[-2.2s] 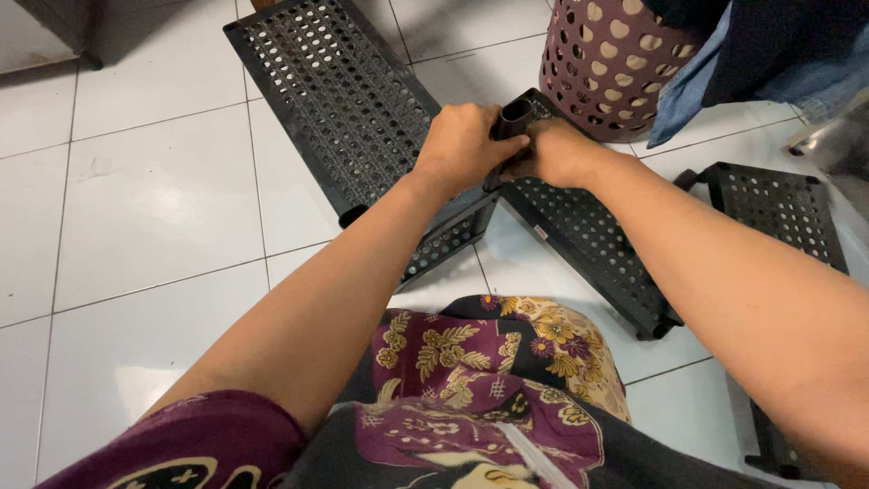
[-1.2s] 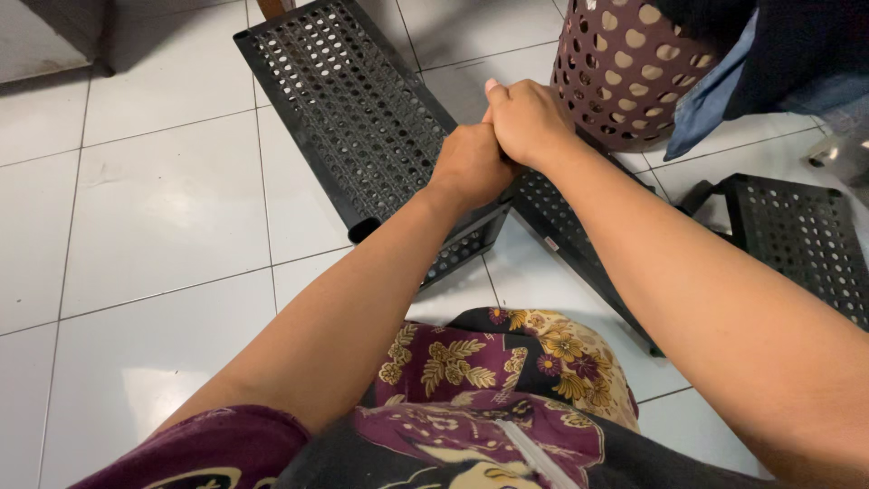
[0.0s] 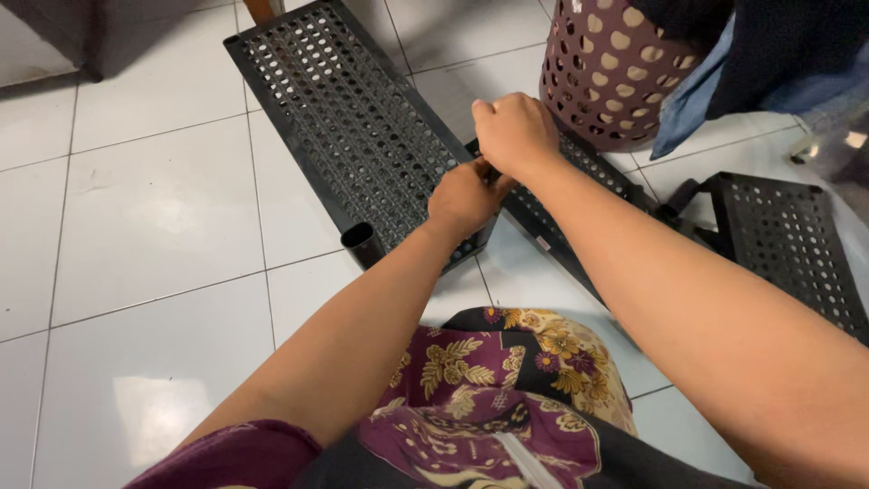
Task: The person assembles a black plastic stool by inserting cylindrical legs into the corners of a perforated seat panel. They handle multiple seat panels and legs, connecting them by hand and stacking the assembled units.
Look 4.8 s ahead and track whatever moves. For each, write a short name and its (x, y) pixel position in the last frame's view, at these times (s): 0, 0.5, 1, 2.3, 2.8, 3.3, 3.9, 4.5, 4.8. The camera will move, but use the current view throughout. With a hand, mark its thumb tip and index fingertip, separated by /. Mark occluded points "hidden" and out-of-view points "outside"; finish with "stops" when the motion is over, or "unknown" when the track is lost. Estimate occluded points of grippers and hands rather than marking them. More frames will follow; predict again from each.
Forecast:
black perforated rack assembly: (350, 129) (278, 168) (205, 175) (359, 195) (373, 185) (392, 140) (358, 154) (316, 171) (314, 160)
black plastic tube leg: (410, 227) (334, 262) (90, 299) (139, 244) (139, 226) stops
black plastic tube leg: hidden hidden hidden (644, 207) (644, 207) (644, 207) (591, 161) (533, 178) (506, 157)
left hand: (515, 179)/(495, 170) (349, 259)/(335, 263) (253, 197)/(276, 223) (327, 231)/(345, 255) (485, 190)/(475, 174) (509, 177)/(494, 146) (489, 169)/(485, 141) (470, 207)/(456, 157) (464, 192)/(450, 144)
right hand: (478, 103)/(488, 139) (424, 159)/(426, 178) (436, 192)/(439, 192) (524, 209)/(538, 167) (620, 254)/(641, 237) (630, 228)/(658, 215) (599, 175)/(602, 167) (551, 167)/(549, 159) (515, 136)/(516, 137)

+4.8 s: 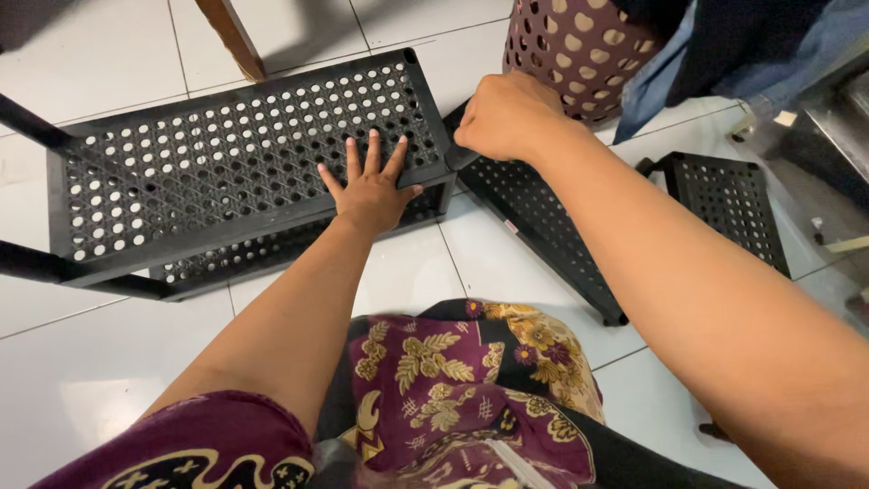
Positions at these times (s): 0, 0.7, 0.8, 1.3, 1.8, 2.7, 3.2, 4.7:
black perforated rack assembly: (251, 170) (275, 120) (275, 120) (278, 158) (291, 190) (330, 143) (315, 155) (298, 189)
black plastic tube leg: (463, 152) (464, 153) (464, 153) (465, 154) (488, 211) stops
black plastic tube leg: (639, 213) (639, 213) (639, 213) (639, 213) (639, 213) (636, 211) (589, 187) hidden
left hand: (421, 190)/(404, 138) (480, 63)/(463, 84) (480, 62)/(461, 83) (433, 182)/(432, 161) (443, 219)/(435, 214) (451, 148)/(433, 121) (453, 156)/(433, 124) (458, 16)/(461, 39)
right hand: (470, 133)/(472, 133) (453, 100)/(459, 118) (455, 106)/(459, 115) (452, 119)/(475, 119) (493, 143)/(498, 165) (619, 224)/(633, 235) (565, 214)/(577, 212) (455, 78)/(470, 90)

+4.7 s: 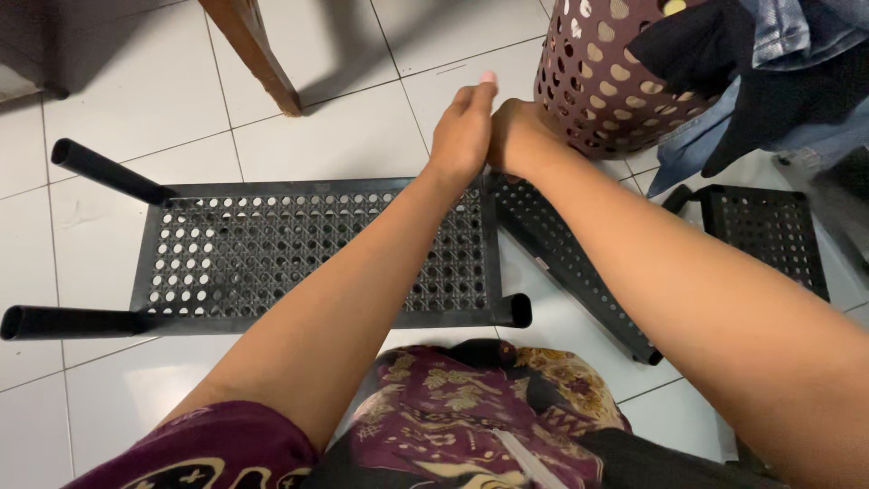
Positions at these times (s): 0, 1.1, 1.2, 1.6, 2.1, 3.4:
black perforated rack assembly: (319, 255) (319, 255) (319, 255) (311, 251) (315, 261) (367, 302)
black plastic tube leg: hidden hidden (499, 163) (502, 115) stops
left hand: (488, 78)/(489, 93) (500, 132)/(476, 123) (477, 175)/(464, 160) (492, 316)/(488, 253) (521, 299)/(513, 238) (665, 381)/(677, 346)
right hand: (482, 134)/(499, 144) (476, 145)/(487, 151) (487, 121)/(496, 141) (547, 181)/(530, 202) (613, 275)/(602, 283) (741, 417)/(740, 417)

